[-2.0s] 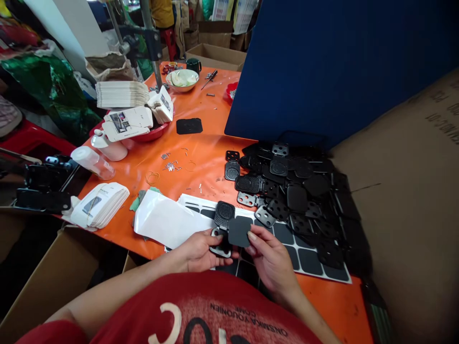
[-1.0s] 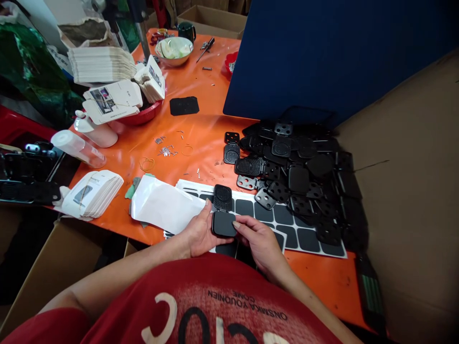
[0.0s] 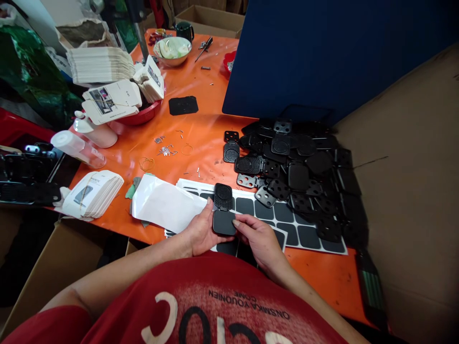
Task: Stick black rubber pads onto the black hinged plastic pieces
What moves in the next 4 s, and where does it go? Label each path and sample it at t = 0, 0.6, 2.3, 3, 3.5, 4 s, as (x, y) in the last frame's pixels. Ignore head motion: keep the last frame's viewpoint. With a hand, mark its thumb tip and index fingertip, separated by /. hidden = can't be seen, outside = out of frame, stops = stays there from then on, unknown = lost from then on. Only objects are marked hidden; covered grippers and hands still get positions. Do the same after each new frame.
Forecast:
black hinged plastic piece: (257, 166) (257, 166) (257, 166) (257, 166) (258, 163) (217, 190)

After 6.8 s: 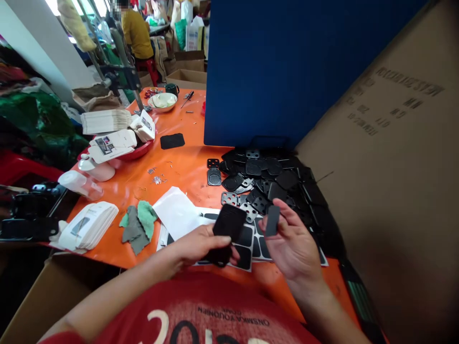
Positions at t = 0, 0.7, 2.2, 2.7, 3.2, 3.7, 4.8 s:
black hinged plastic piece: (225, 235) (215, 221) (219, 227) stops
black rubber pad: (272, 221) (231, 234) (230, 242) (223, 239) stops
left hand: (233, 240)/(234, 247) (216, 227)/(211, 223) (215, 225)/(226, 229) (207, 217)/(226, 230) stops
right hand: (276, 218)/(273, 206) (239, 234)/(242, 235) (238, 238)/(241, 242) (228, 232)/(232, 237) (226, 231)/(231, 236) (225, 231)/(230, 236) (226, 234)/(230, 240)

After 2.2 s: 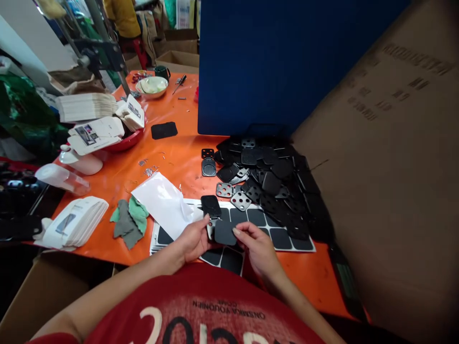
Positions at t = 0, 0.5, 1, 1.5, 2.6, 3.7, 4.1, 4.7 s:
black rubber pad: (225, 232) (218, 230) (216, 228) (216, 228) (215, 230) hidden hidden hidden
white backing sheet with black pads: (186, 220) (186, 220) (186, 220) (186, 220) (186, 220) (189, 223) (190, 220) (221, 231)
left hand: (210, 216)/(221, 219) (202, 209)/(221, 220) stops
right hand: (233, 229)/(236, 232) (223, 222)/(227, 227) (221, 222)/(226, 226) (220, 222)/(225, 226) (221, 225)/(225, 230) (210, 226)/(211, 212) (212, 215)/(211, 218) (207, 235)/(204, 217)

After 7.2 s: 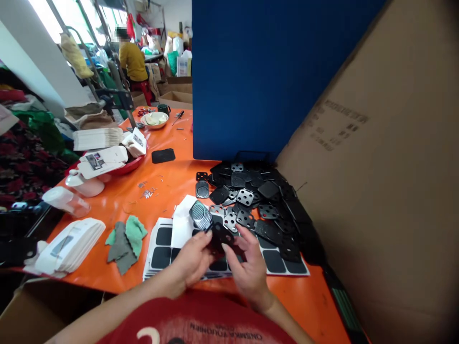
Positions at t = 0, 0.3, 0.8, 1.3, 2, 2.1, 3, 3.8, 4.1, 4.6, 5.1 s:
black hinged plastic piece: (209, 226) (201, 236) (202, 237) (203, 241) (203, 240) (203, 241) (202, 241) hidden hidden hidden hidden
black rubber pad: (231, 239) (224, 244) (206, 251) (206, 254) (205, 255) (205, 254) (204, 256) hidden hidden hidden hidden
white backing sheet with black pads: (189, 224) (189, 224) (189, 224) (189, 224) (189, 224) (189, 224) (189, 224) (193, 231) (195, 233) (195, 263) (193, 256)
left hand: (213, 232)/(216, 234) (204, 246)/(204, 243) (194, 232)/(208, 245) (197, 237)/(210, 247) (197, 240)/(209, 247) (197, 239)/(209, 248) (208, 258)/(207, 250) (87, 284)/(86, 279) (184, 232)/(183, 220) (207, 243)/(200, 239) (189, 232)/(187, 231)
right hand: (230, 243)/(240, 224) (233, 240)/(233, 242) (210, 242)/(214, 247) (208, 246)/(213, 251) (208, 247)/(212, 252) (207, 246)/(212, 252) (212, 248)/(219, 259) (203, 223)/(200, 220) (211, 231)/(210, 234) (211, 257)/(197, 255) (233, 243)/(225, 239)

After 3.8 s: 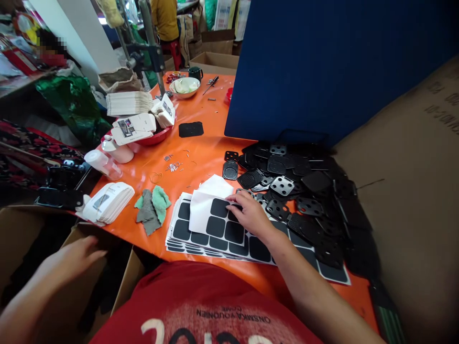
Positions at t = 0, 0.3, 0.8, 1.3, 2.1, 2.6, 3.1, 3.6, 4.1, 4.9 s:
black hinged plastic piece: hidden hidden hidden hidden (237, 228) (236, 210) (237, 211) (232, 217) (236, 211) (232, 214)
black rubber pad: hidden hidden (238, 236) (247, 232) (230, 200) (289, 207) (408, 297) (438, 321) (389, 296) (311, 257)
white backing sheet with black pads: (217, 210) (222, 214) (219, 243) (216, 235) (198, 220) stops
green and black utility knife: (387, 316) (387, 316) (387, 316) (387, 316) (387, 316) (387, 316) (390, 318) (363, 320) (287, 283) (282, 263)
left hand: (120, 237)/(119, 232) (211, 211)/(210, 199) (235, 226)/(226, 220) (213, 211)/(210, 209) (237, 209)/(236, 212) (230, 227)/(225, 215) (247, 237)/(240, 221) (248, 239)/(241, 231) (252, 226)/(248, 223) (250, 226)/(248, 224)
right hand: (229, 205)/(226, 201) (239, 215)/(238, 217) (237, 241)/(223, 237) (266, 233)/(258, 227) (248, 234)/(239, 209) (267, 231)/(293, 204) (372, 318)/(408, 307) (350, 323)/(413, 325) (291, 287)/(328, 275) (280, 262)/(306, 257)

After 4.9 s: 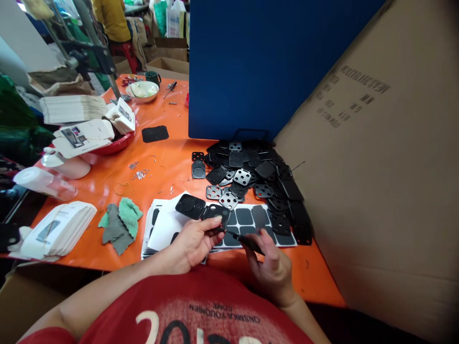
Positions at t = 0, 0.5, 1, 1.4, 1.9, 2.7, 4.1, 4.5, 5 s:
black hinged plastic piece: (203, 211) (205, 213) (205, 215) (206, 217) (209, 219) (202, 220) (212, 203) (223, 209) (206, 209)
black rubber pad: (267, 232) (267, 206) (262, 203) (264, 204) (294, 205) (239, 229) (229, 216) (231, 221) (224, 227)
green and black utility knife: (248, 244) (250, 244) (246, 239) (247, 239) (276, 237) (301, 265) stops
left hand: (220, 219)/(217, 217) (223, 220)/(221, 221) (222, 221)/(222, 222) (222, 222)/(222, 224) (228, 232)/(223, 233) (211, 236)/(211, 226) (216, 219)/(212, 219) (226, 232)/(220, 222) (213, 221)/(208, 215)
right hand: (247, 244)/(262, 233) (250, 237)/(269, 215) (253, 241)/(263, 211) (253, 238)/(265, 211) (274, 238)/(298, 213) (254, 232)/(250, 229) (238, 214)/(240, 216) (241, 218)/(241, 220) (232, 223)/(232, 225)

